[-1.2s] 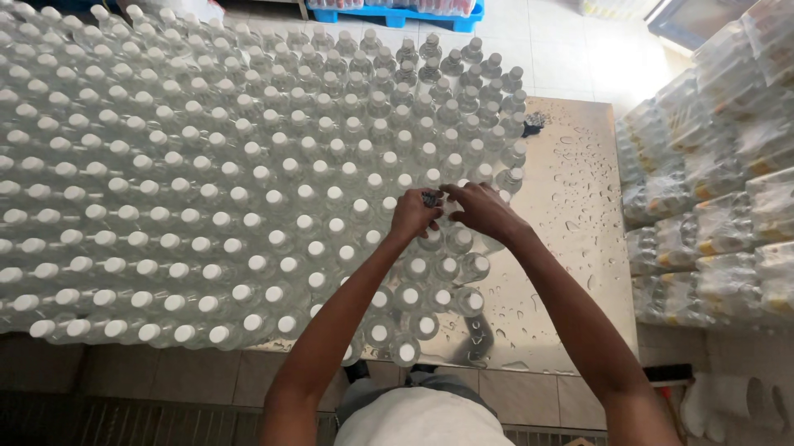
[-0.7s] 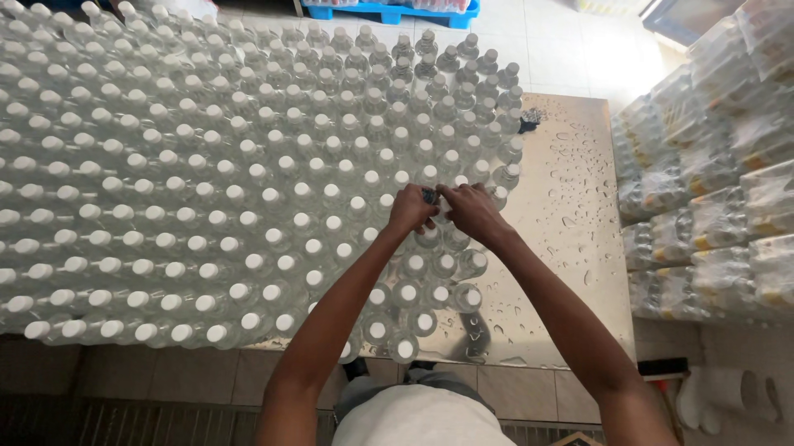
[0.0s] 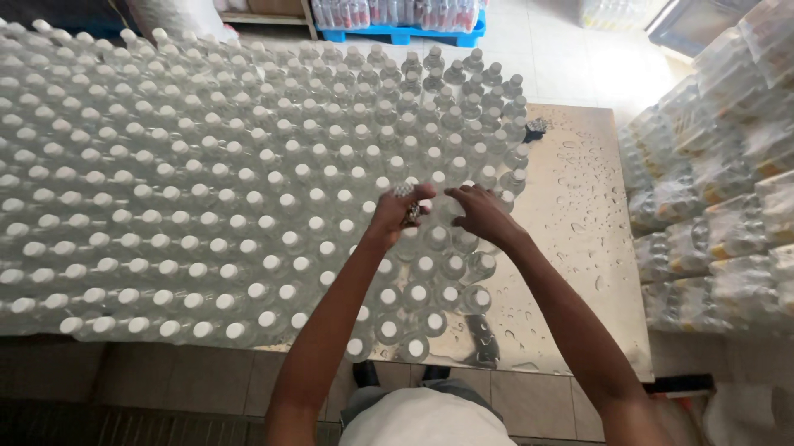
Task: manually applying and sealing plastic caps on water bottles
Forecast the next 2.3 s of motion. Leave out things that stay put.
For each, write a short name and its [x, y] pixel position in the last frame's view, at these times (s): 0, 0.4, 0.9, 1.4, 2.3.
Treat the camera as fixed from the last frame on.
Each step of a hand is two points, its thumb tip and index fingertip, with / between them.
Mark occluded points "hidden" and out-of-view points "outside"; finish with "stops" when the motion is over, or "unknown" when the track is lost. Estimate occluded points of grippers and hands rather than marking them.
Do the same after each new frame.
bunch of patterned plastic cap seals: [408, 204] [394, 233] [382, 252] [376, 253] [376, 236]
left hand: [429, 187]/[430, 191] [377, 195]/[405, 216] [355, 223]/[387, 239] [392, 235]/[389, 238] [399, 230]/[390, 228]
right hand: [454, 226]/[447, 195] [397, 232]/[405, 223] [386, 241]/[386, 238] [404, 227]/[410, 207] [411, 224]/[414, 211]

